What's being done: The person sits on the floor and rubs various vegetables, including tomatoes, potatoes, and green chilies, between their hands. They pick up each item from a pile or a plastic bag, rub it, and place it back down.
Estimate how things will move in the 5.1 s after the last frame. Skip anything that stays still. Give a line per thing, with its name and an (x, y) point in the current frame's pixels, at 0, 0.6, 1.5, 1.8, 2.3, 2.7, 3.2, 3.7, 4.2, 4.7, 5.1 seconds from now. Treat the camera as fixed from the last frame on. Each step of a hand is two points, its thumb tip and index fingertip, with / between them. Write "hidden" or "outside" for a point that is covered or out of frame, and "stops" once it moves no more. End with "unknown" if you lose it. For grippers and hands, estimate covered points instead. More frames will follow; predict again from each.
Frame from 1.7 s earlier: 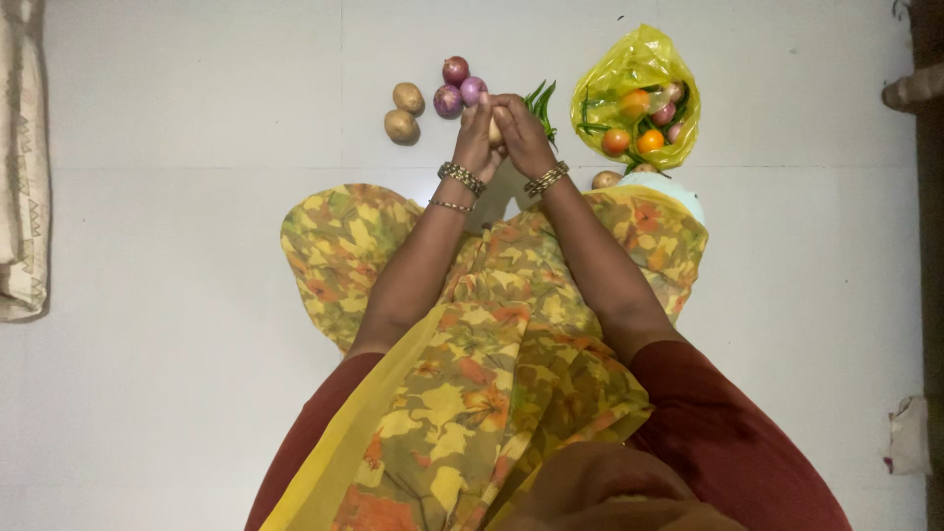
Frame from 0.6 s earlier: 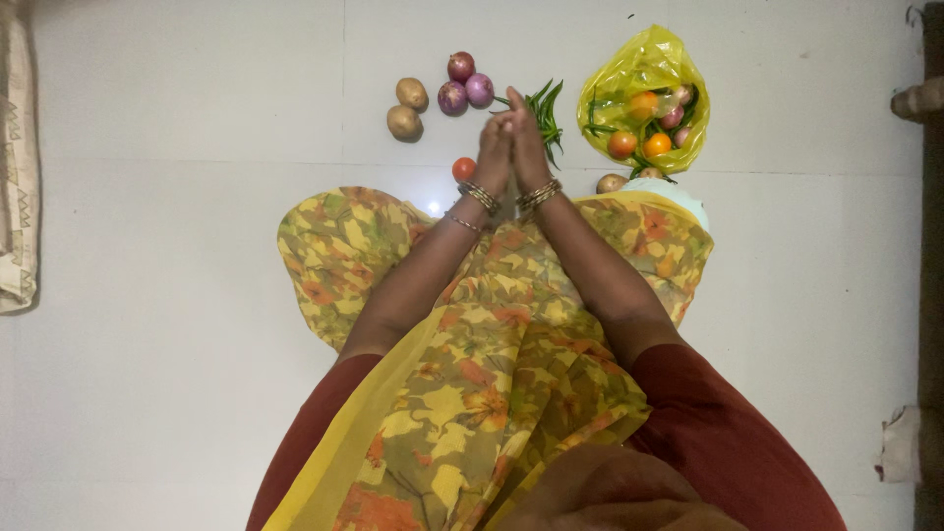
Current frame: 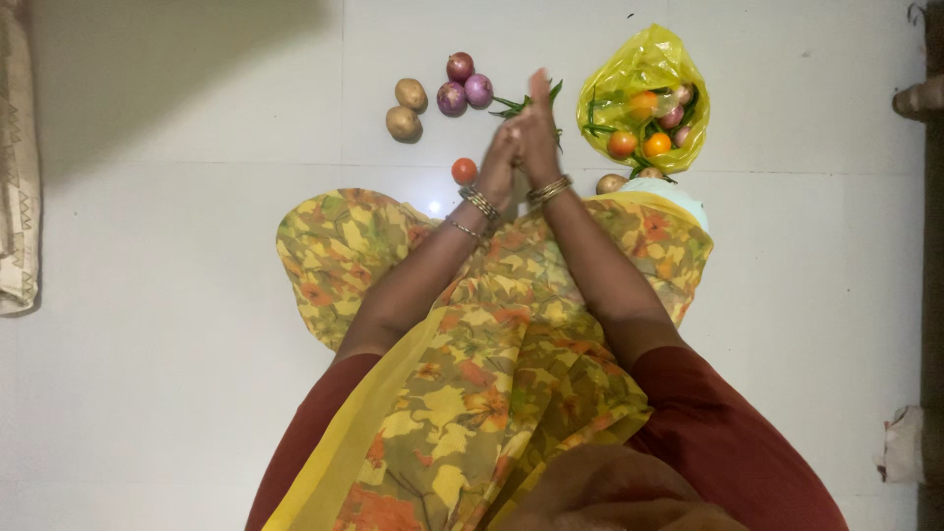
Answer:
light brown potato: hidden (473, 112) (470, 114) hidden hidden hidden (532, 150) (471, 115) (523, 150) (469, 118) (501, 140)
left hand: (516, 128)/(527, 119) (456, 102)/(475, 90) (461, 109)/(471, 100) (475, 116)/(491, 104) (514, 138)/(518, 118) (466, 110)/(483, 98) (536, 150)/(538, 130) (449, 103)/(469, 92) (519, 137)/(528, 130) (456, 105)/(474, 98) (476, 115)/(513, 125)
right hand: (530, 103)/(540, 73) (478, 147)/(477, 111) (478, 147)/(473, 112) (488, 130)/(485, 98) (523, 111)/(525, 87) (480, 140)/(477, 107) (551, 101)/(548, 81) (474, 152)/(467, 118) (536, 108)/(516, 102) (473, 153)/(467, 118) (505, 125)/(497, 116)

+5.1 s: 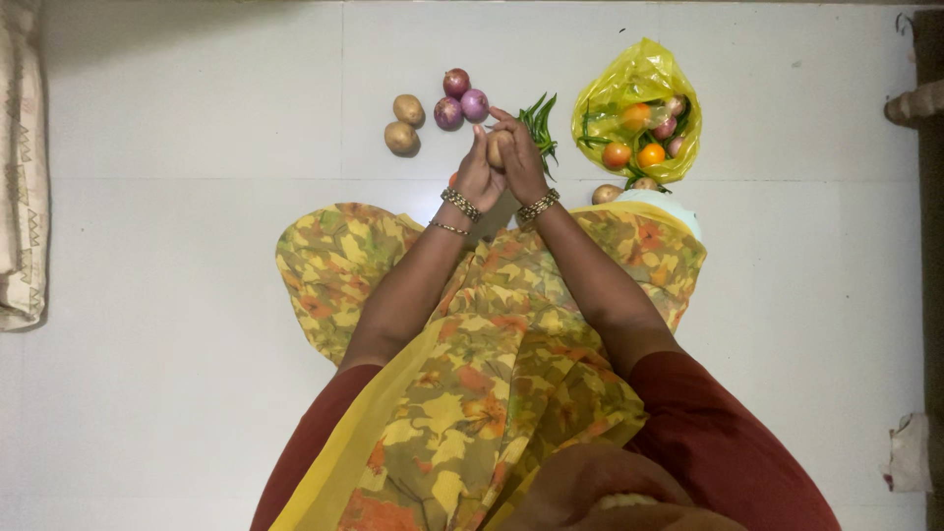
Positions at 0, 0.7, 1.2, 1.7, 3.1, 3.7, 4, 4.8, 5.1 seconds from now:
light brown potato: (499, 148) (461, 129) hidden hidden hidden hidden (374, 147) stops
orange-red tomato: (615, 156) (615, 156) (615, 156) (615, 156) (615, 156) (615, 120) (615, 102) (556, 134) (531, 147)
left hand: (473, 123)/(510, 132) (450, 110)/(466, 107) (493, 127)/(514, 122) (514, 135)/(514, 118) (392, 117)/(373, 116) (413, 109)/(384, 98) (437, 102)/(409, 90) (474, 92)/(494, 93) (539, 144)/(539, 121)
right hand: (502, 133)/(494, 124) (468, 156)/(473, 116) (506, 125)/(508, 95) (516, 114)/(516, 99) (616, 138)/(624, 130) (618, 141)/(628, 127) (613, 106)/(620, 80) (487, 124)/(484, 89) (568, 84)/(566, 78)

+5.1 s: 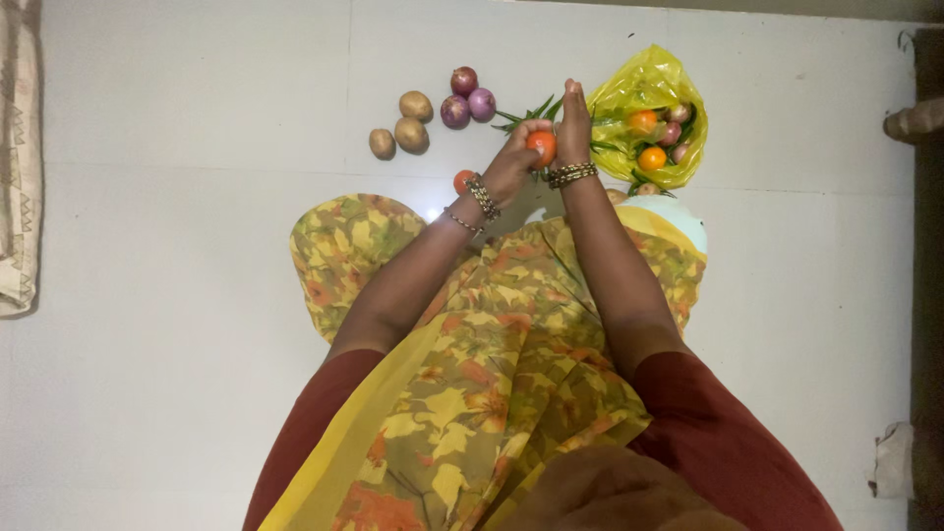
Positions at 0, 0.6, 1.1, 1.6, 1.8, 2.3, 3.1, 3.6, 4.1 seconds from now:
orange-red tomato: (540, 148) (500, 114) (519, 126) (529, 136) (533, 140) (487, 108) (524, 132) (498, 109) (539, 143)
left hand: (545, 147)/(546, 124) (486, 104)/(510, 105) (521, 123)/(521, 112) (493, 105)/(511, 105) (537, 139)/(540, 125) (469, 94)/(487, 89) (522, 122)/(522, 111) (489, 100)/(506, 96) (538, 136)/(539, 119)
right hand: (576, 89)/(574, 83) (504, 114)/(506, 87) (533, 105)/(534, 84) (506, 116)/(505, 90) (545, 96)/(535, 86) (493, 131)/(502, 92) (539, 95)/(544, 69) (501, 124)/(513, 86) (571, 87)/(570, 66)

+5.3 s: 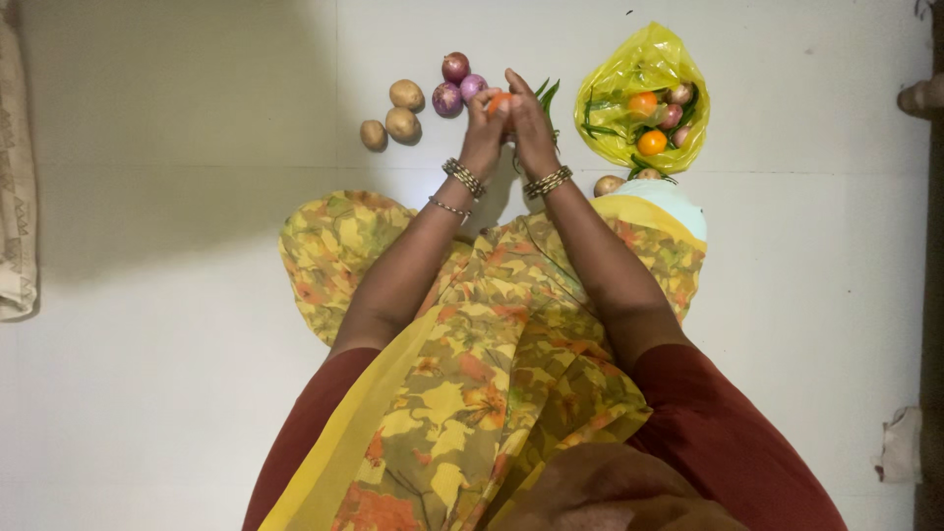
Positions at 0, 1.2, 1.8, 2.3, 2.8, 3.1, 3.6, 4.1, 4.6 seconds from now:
orange-red tomato: (500, 106) (504, 109) (501, 111) (499, 113) (514, 124) (523, 131) (472, 95) (523, 133) (495, 104)
left hand: (505, 100)/(500, 92) (496, 96)/(504, 91) (510, 111)/(527, 111) (484, 97)/(497, 98) (484, 91)/(508, 90) (521, 118)/(526, 107) (454, 79)/(470, 78) (522, 120)/(529, 109) (484, 87)/(495, 87)
right hand: (515, 97)/(512, 75) (516, 105)/(510, 87) (519, 101)/(507, 92) (507, 100)/(499, 87) (497, 110)/(490, 84) (538, 83)/(506, 82) (477, 134)/(480, 91) (536, 88)/(522, 75) (497, 114)/(497, 83)

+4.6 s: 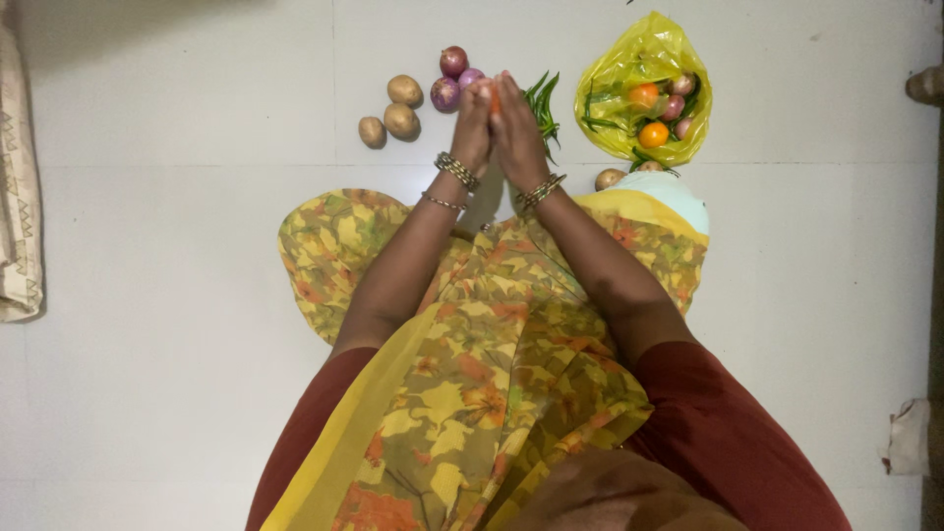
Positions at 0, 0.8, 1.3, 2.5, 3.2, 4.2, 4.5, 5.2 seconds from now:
orange-red tomato: (494, 100) (522, 130) (494, 86) hidden (483, 98) (491, 105) stops
left hand: (483, 83)/(493, 83) (527, 122)/(527, 105) (467, 83)/(490, 80) (497, 97)/(509, 91) (476, 91)/(482, 75) (485, 94)/(481, 84) (487, 96)/(492, 88) (482, 96)/(486, 90)
right hand: (496, 110)/(495, 79) (536, 82)/(520, 70) (481, 112)/(483, 77) (510, 91)/(507, 62) (487, 108)/(489, 72) (653, 134)/(656, 115) (548, 81)/(539, 74) (524, 143)/(512, 118)

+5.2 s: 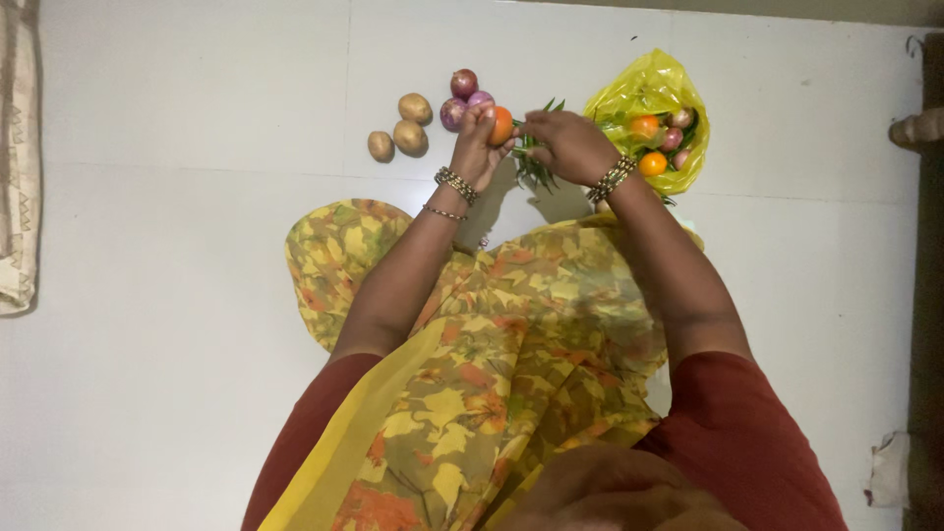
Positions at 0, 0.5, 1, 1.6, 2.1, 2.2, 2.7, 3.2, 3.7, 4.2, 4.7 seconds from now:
orange-red tomato: (497, 125) (489, 109) (533, 152) (523, 136) (514, 122) (513, 122) (507, 120) (501, 119) (528, 151) hidden hidden
left hand: (489, 109)/(493, 104) (481, 100)/(491, 100) (540, 152)/(535, 127) (509, 117)/(518, 116) (515, 119)/(515, 114) (492, 104)/(501, 105) (535, 142)/(539, 136) (489, 104)/(498, 105) (526, 127)/(534, 123) (501, 112)/(505, 110) (519, 127)/(524, 121)
right hand: (529, 157)/(518, 133) (487, 146)/(488, 109) (545, 105)/(530, 96) (515, 124)/(521, 94) (527, 119)/(530, 90) (506, 137)/(507, 101) (534, 112)/(523, 99) (499, 131)/(512, 97) (541, 107)/(546, 86) (511, 130)/(508, 105) (517, 120)/(513, 99)

